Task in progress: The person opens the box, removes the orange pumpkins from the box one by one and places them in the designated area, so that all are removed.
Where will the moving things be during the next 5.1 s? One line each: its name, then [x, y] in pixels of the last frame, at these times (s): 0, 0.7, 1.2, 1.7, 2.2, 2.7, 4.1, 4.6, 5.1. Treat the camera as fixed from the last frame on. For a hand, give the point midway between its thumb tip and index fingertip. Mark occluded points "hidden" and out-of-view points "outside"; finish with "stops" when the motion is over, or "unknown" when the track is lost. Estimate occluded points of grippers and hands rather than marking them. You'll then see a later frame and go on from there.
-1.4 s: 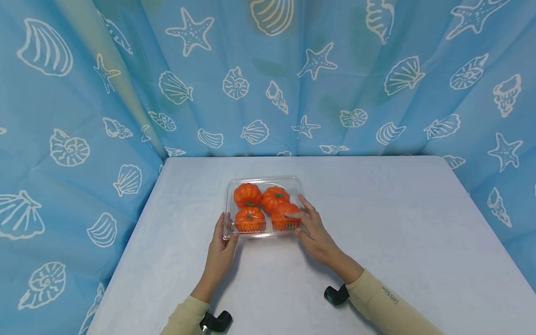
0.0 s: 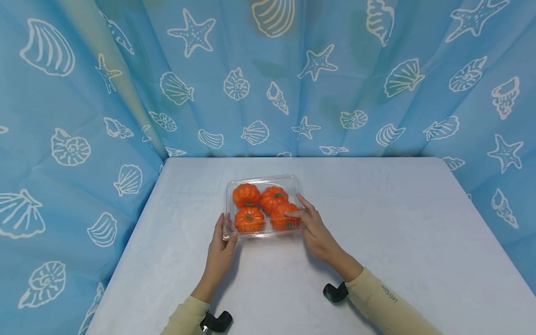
right hand: [299, 218] [300, 216] [302, 219] [299, 221] [298, 225] [297, 226] [300, 190] [299, 180] [301, 166]

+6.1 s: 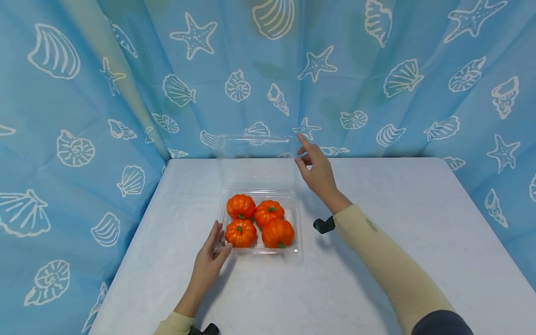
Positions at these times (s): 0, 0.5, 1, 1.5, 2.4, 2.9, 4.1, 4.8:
right hand: [300, 148] [298, 150] [298, 162] [297, 170] [298, 175] [293, 183] [282, 234] [282, 231]

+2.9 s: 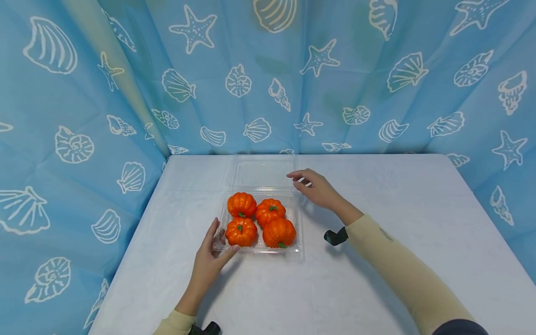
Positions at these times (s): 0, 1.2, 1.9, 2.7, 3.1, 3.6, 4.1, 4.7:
small orange pumpkin: [279, 234] [279, 234] [278, 233] [281, 225] [290, 217] [310, 200] [321, 194] [322, 195]
right hand: [294, 180] [283, 231] [284, 228] [288, 219] [298, 210] [319, 196] [330, 191] [332, 191]

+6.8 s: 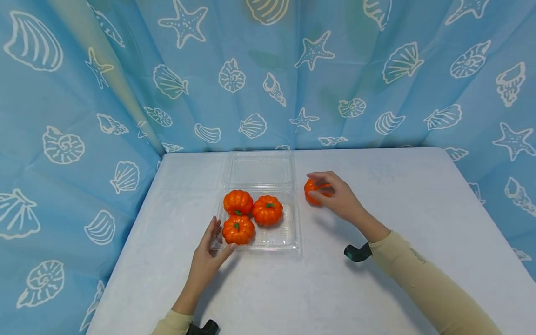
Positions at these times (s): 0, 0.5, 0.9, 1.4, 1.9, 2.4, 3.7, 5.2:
small orange pumpkin: [267, 211] [267, 211] [267, 211] [269, 210] [269, 213] [271, 212] [295, 198] [354, 190]
right hand: [312, 184] [284, 196] [274, 203] [270, 209] [270, 213] [271, 212] [297, 200] [354, 189]

